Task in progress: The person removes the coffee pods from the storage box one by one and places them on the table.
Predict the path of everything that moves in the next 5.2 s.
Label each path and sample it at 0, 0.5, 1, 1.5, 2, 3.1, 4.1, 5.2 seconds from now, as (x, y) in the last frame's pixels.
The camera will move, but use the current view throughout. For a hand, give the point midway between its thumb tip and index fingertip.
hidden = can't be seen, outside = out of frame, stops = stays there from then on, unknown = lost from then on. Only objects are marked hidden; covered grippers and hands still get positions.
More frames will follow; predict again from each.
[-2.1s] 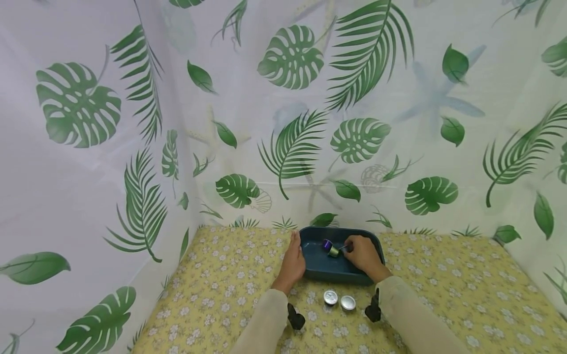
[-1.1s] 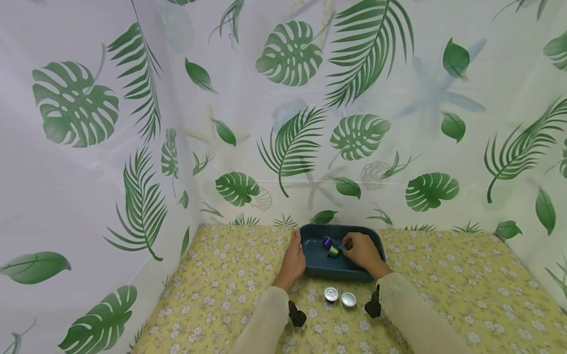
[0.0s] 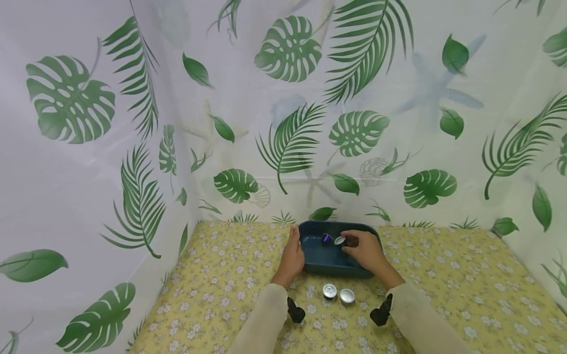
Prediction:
dark coffee pod with silver lid: (341, 241) (343, 243) (347, 247) (351, 250) (355, 259) (366, 278) (371, 295) (372, 301)
right hand: (346, 236) (347, 238) (351, 241) (354, 245) (357, 252) (369, 269) (372, 283) (373, 291)

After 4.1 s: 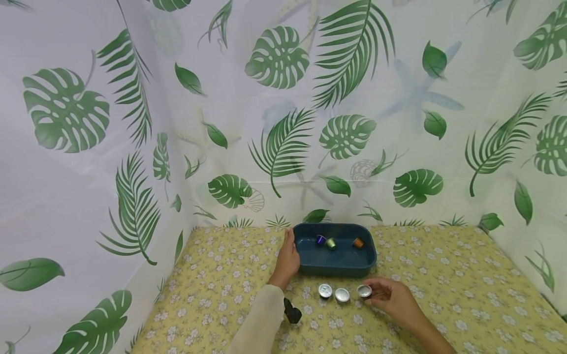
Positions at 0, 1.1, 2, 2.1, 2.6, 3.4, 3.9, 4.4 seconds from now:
right hand: (365, 281) (367, 288) (366, 290) (366, 290) (367, 290) (365, 291) (372, 286) (374, 273)

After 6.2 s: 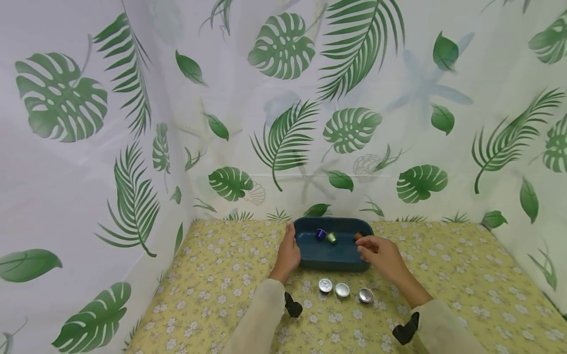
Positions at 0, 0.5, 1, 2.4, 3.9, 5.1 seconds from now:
right hand: (359, 240) (352, 238) (347, 233) (339, 229) (335, 230) (334, 232)

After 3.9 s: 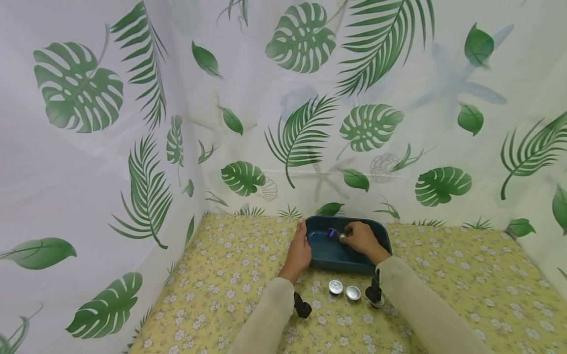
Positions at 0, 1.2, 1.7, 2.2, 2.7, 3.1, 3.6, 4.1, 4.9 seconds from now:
green coffee pod with silver lid: (343, 237) (342, 237) (345, 238) (345, 238) (346, 236) (346, 234) (346, 235) (347, 236) (353, 246)
right hand: (347, 231) (347, 232) (348, 233) (349, 231) (349, 229) (350, 228) (349, 229) (350, 231) (355, 242)

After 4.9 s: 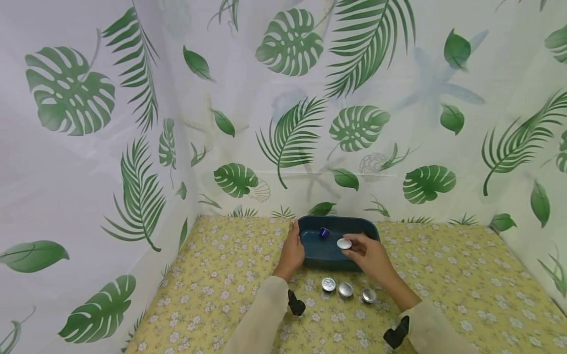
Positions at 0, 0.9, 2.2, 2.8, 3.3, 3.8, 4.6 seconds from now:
green coffee pod with silver lid: (345, 244) (346, 260) (337, 290) (331, 300) (329, 304) (328, 307) (323, 309)
right hand: (346, 239) (348, 252) (340, 280) (333, 289) (332, 294) stops

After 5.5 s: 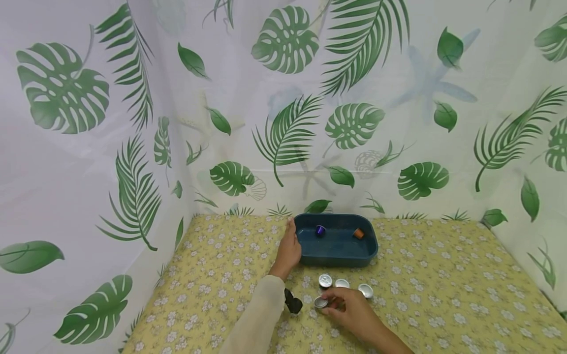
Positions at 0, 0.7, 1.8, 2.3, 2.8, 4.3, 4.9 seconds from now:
right hand: (325, 294) (326, 293) (327, 298) (328, 301) (328, 300) (338, 251) (334, 235)

